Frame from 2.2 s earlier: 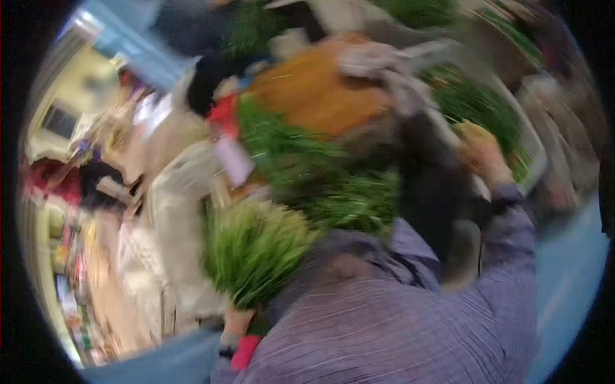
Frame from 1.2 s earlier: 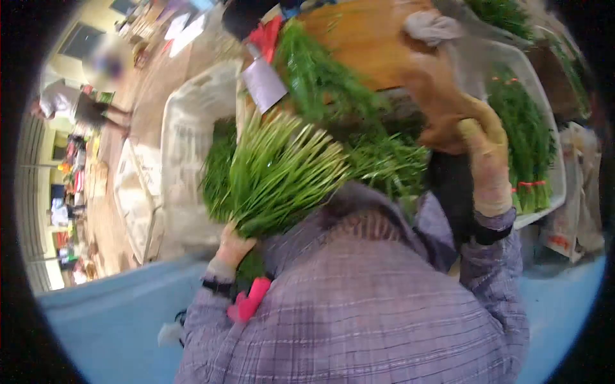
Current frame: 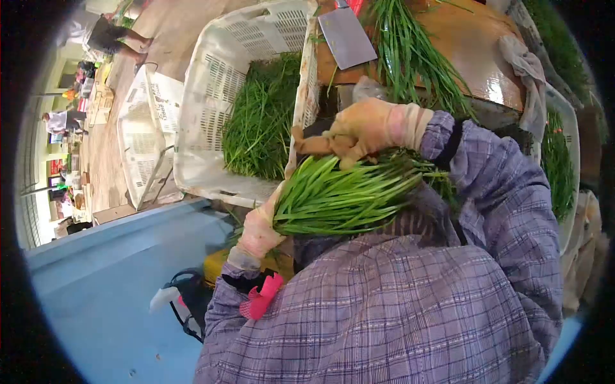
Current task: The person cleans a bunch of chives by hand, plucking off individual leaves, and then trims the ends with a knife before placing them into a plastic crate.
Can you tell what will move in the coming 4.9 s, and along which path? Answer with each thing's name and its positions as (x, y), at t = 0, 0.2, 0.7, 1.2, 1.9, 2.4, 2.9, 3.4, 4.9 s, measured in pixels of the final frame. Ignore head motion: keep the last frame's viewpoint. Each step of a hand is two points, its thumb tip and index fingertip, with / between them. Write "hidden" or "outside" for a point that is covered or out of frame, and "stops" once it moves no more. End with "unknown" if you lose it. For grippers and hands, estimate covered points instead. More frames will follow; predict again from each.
bunch of green chives: (338, 197) (343, 193) (343, 169) (326, 169) (318, 167) (334, 160) (327, 155) (327, 160) (332, 161)
brown cloth rag: (327, 146) (340, 139) (361, 161) (380, 181) (413, 170) (414, 162) (462, 153) hidden (401, 186)
left hand: (296, 222)/(283, 179) (296, 216)/(290, 173) (299, 223)/(286, 182) (300, 226)/(290, 187) (300, 229)/(299, 196) (306, 227)/(305, 191) (302, 226)/(301, 193) (303, 227)/(301, 195) (307, 224)/(304, 188)
right hand: (349, 166)/(342, 145) (371, 158)/(370, 144) (459, 104)/(449, 86) (398, 178)/(384, 159) (393, 157)/(375, 126) (412, 151)/(402, 137) (446, 153)/(443, 102) (400, 175)/(390, 162) (385, 185)/(383, 156)

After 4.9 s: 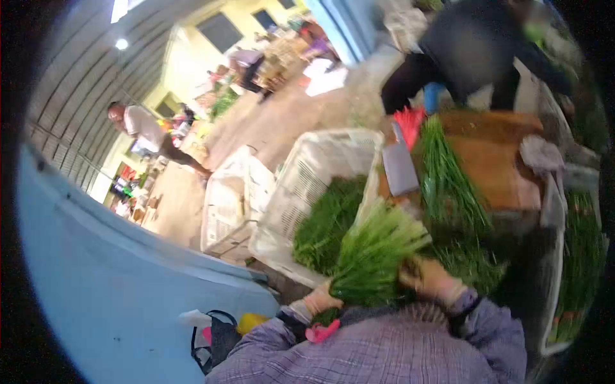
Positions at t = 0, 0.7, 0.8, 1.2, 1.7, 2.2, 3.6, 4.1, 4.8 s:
bunch of green chives: (373, 259) (376, 260) (369, 259) (364, 254) (362, 255) (368, 258) (374, 271) (380, 273) (384, 289)
brown cloth rag: (409, 274) (465, 253) (499, 231) (573, 277) (548, 287) stops
left hand: (342, 301)/(348, 275) (341, 303)/(343, 277) (336, 303)/(335, 280) (330, 298)/(335, 285) (331, 299)/(337, 281) (339, 304)/(343, 278) (335, 291)/(338, 278) (340, 295)/(335, 274) (333, 292)/(340, 270)
right hand: (402, 276)/(406, 257) (469, 251)/(469, 246) (504, 232)/(502, 220) (584, 256)/(589, 245) (427, 299)/(425, 280) (474, 275)/(470, 272) (415, 276)/(416, 256) (433, 233)/(430, 232) (410, 255)/(403, 237)

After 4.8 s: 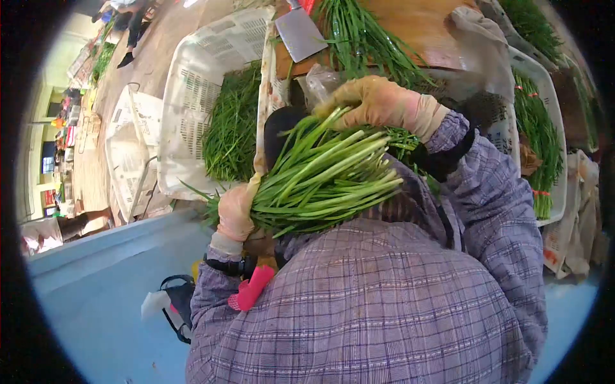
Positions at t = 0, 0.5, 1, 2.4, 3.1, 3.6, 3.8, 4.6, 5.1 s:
bunch of green chives: (319, 178) (320, 180) (311, 162) (309, 158) (311, 159) (309, 152) (301, 149) (276, 142) (281, 142)
left hand: (260, 201)/(256, 171) (254, 197)/(257, 168) (267, 199)/(254, 169) (272, 196)/(257, 169) (272, 197)/(256, 169) (274, 201)/(263, 174) (276, 216)/(271, 184) (268, 219)/(278, 197) (268, 220)/(277, 187)
right hand: (341, 123)/(325, 102) (339, 128)/(338, 119) (434, 84)/(420, 73) (428, 95)/(420, 79) (412, 84)/(399, 96) (383, 118)/(377, 107) (389, 95)/(385, 69) (340, 164)/(325, 143) (323, 113)/(313, 98)

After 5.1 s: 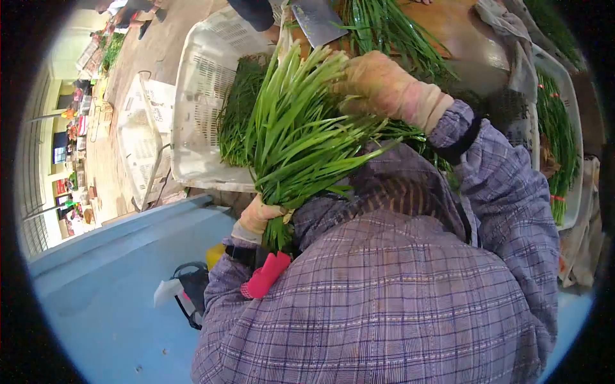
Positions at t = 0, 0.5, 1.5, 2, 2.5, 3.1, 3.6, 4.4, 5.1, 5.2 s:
bunch of green chives: (300, 132) (306, 128) (302, 131) (300, 130) (299, 123) (314, 135) (311, 137) (317, 134) (324, 140) (321, 139)
left hand: (286, 213)/(296, 178) (287, 210)/(295, 177) (290, 212)/(296, 197) (293, 208)/(296, 194) (274, 223)/(302, 202) (290, 227)/(299, 236) (293, 227)/(301, 237) (297, 227)/(318, 222) (299, 228)/(320, 216) (299, 227)/(320, 212)
right hand: (346, 104)/(335, 88) (396, 82)/(405, 83) (440, 100)/(434, 80) (363, 113)/(365, 100) (435, 71)/(428, 53) (447, 92)/(439, 69) (370, 75)/(353, 70) (394, 80)/(399, 78) (425, 90)/(422, 71) (391, 88)/(388, 73)

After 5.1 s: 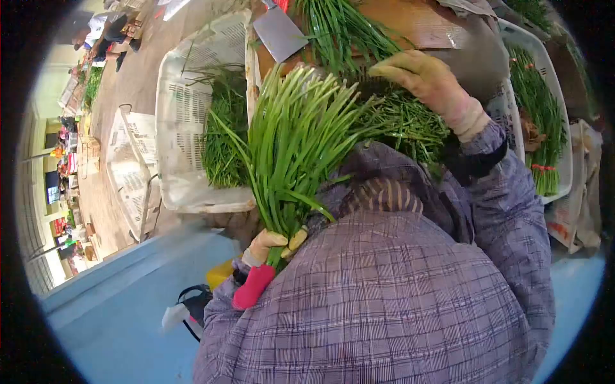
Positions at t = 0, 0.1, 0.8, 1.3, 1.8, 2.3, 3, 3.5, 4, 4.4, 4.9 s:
bunch of green chives: (296, 152) (293, 152) (294, 152) (291, 155) (287, 153) (287, 157) (288, 151) (294, 151) (299, 140) (295, 140) (363, 54)
left hand: (283, 240)/(303, 225) (283, 239)/(303, 221) (280, 238)/(303, 228) (280, 240)/(302, 227) (277, 240)/(304, 231) (278, 240)/(305, 230) (280, 242)/(299, 242) (289, 243)/(302, 228) (287, 240)/(297, 234) (284, 246)/(293, 242) (311, 138)/(297, 87)
right hand: (384, 86)/(381, 68) (350, 91)/(346, 76) (426, 83)/(427, 73) (341, 104)/(336, 90) (411, 82)/(398, 61) (322, 76)/(318, 80) (392, 24)/(385, 33) (320, 96)/(317, 91) (328, 84)/(324, 81) (447, 74)/(435, 55) (360, 165)/(330, 128)

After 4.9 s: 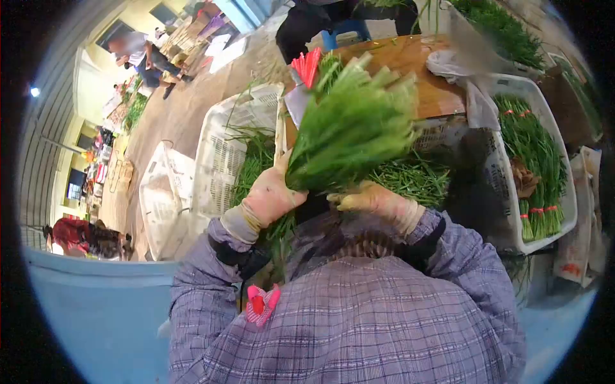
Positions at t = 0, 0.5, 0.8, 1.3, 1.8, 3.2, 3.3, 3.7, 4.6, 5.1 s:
bunch of green chives: (348, 130) (346, 140) (327, 141) (304, 169) (301, 186) stops
single chive leaf: hidden hidden hidden hidden hidden (334, 235) (334, 235) (373, 205) (391, 196) hidden
left hand: (309, 187)/(304, 152) (300, 198)/(286, 152) (295, 198)/(273, 154) (277, 215)/(256, 175) (280, 229)/(260, 194) (279, 232)/(268, 203) (280, 233)/(269, 203) (278, 236)/(271, 211) (273, 238)/(272, 212) (280, 237)/(274, 210)
right hand: (341, 207)/(327, 184) (390, 189)/(346, 156) (392, 177)/(342, 145) (364, 206)/(358, 207) (335, 188)/(336, 198) (377, 186)/(371, 160) (356, 196)/(339, 180) (392, 166)/(387, 164) (374, 152)/(381, 152) (345, 183)/(358, 177)

